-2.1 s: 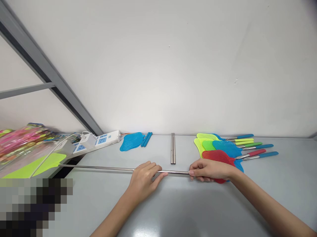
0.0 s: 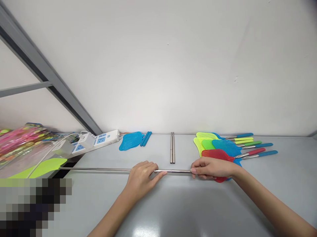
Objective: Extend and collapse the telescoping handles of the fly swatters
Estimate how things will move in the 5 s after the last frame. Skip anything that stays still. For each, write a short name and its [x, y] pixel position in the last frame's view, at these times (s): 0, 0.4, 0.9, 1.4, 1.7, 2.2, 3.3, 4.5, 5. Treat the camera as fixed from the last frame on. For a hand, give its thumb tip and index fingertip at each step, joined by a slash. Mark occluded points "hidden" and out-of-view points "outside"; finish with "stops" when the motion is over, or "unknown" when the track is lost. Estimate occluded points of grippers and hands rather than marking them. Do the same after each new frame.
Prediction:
neon yellow telescoping fly swatter: [121, 170] [121, 170] [122, 170] [122, 169] [123, 169] [124, 169] [128, 174] [122, 170] [121, 169]
left hand: [164, 172]/[155, 176] [164, 172]/[155, 177] [164, 172]/[156, 176] [164, 172]/[155, 176] [164, 171]/[156, 175] [165, 173]/[158, 176] [182, 181]/[172, 183] [169, 173]/[164, 175] [181, 176]/[174, 178]
right hand: [193, 171]/[196, 180] [193, 172]/[196, 180] [193, 171]/[195, 180] [192, 171]/[195, 180] [192, 171]/[195, 180] [190, 172]/[195, 182] [184, 178]/[188, 189] [192, 174]/[199, 181] [190, 176]/[194, 185]

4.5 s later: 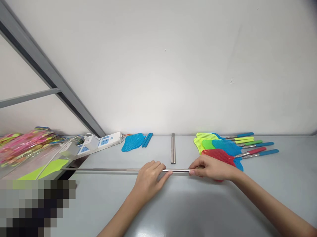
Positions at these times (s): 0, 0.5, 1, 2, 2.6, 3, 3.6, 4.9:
neon yellow telescoping fly swatter: [125, 170] [124, 169] [122, 166] [119, 164] [120, 163] [118, 163] [119, 162] [121, 163]
left hand: [169, 172]/[165, 175] [181, 175]/[174, 177] [186, 173]/[178, 176] [186, 170]/[175, 173] [185, 168]/[173, 171] [184, 167]/[172, 171] [180, 165]/[171, 169] [175, 167]/[166, 170]
right hand: [192, 173]/[198, 180] [189, 175]/[194, 183] [188, 172]/[194, 180] [189, 169]/[197, 178] [193, 167]/[205, 173] [194, 167]/[206, 171] [197, 166]/[209, 168] [202, 168]/[212, 173]

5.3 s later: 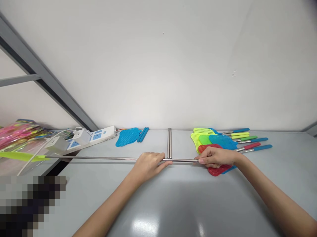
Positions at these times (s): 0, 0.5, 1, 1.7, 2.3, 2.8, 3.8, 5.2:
neon yellow telescoping fly swatter: [115, 159] [117, 158] [119, 157] [118, 157] [122, 158] [122, 158] [136, 161] [165, 164]
right hand: [202, 162]/[213, 166] [205, 162]/[218, 163] [207, 162]/[216, 166] [208, 161]/[220, 163] [212, 161]/[224, 163] [213, 160]/[224, 162] [201, 162]/[204, 170] [196, 168]/[196, 176]

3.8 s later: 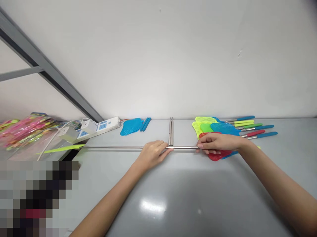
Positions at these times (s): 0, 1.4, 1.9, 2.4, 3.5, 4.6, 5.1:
neon yellow telescoping fly swatter: [138, 147] [165, 149] [177, 149] [186, 143] [183, 162] [183, 167] [181, 162]
left hand: [171, 151]/[166, 151] [170, 153]/[163, 153] [164, 150]/[161, 149] [153, 143]/[147, 146] [176, 164]/[166, 167] [181, 168]/[172, 172] [180, 164]/[169, 166]
right hand: [200, 147]/[202, 155] [194, 152]/[195, 161] [197, 154]/[199, 161] unknown

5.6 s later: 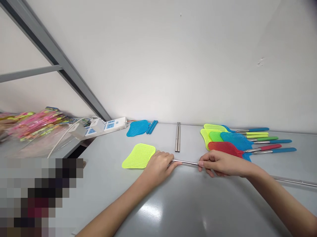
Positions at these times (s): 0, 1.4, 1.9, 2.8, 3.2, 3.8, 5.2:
neon yellow telescoping fly swatter: [193, 163] [194, 164] [194, 164] [191, 168] [190, 168] [189, 170] [186, 175]
left hand: [180, 162]/[170, 166] [176, 160]/[165, 166] [178, 164]/[167, 170] [179, 166]/[168, 172] [180, 167]/[168, 174] [183, 169]/[168, 175] [183, 177]/[182, 178]
right hand: [200, 163]/[201, 173] [203, 166]/[202, 174] [203, 169]/[202, 175] [197, 171]/[201, 178] [195, 172]/[200, 179] [194, 173]/[199, 180] [190, 177]/[190, 185]

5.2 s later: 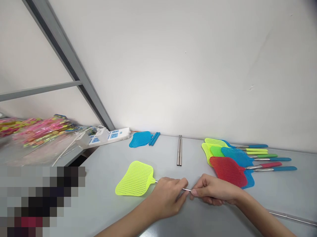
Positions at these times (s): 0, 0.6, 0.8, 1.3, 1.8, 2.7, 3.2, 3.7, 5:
neon yellow telescoping fly swatter: [189, 190] [189, 186] [188, 187] [187, 186] [188, 185] [193, 188] [195, 189] [196, 188] [196, 186]
left hand: [186, 193]/[185, 193] [185, 190]/[183, 190] [181, 182]/[182, 176] [146, 152]/[141, 157] [149, 152]/[145, 160] [162, 160]/[154, 161] [167, 163]/[157, 162] [167, 163]/[160, 163] [155, 154]/[154, 154]
right hand: [193, 193]/[193, 201] [192, 189]/[195, 199] [191, 189]/[193, 199] [191, 183]/[190, 196] [191, 185]/[194, 194] [192, 185]/[201, 196] [194, 185]/[203, 196] [194, 184]/[203, 195] [192, 180]/[199, 193]

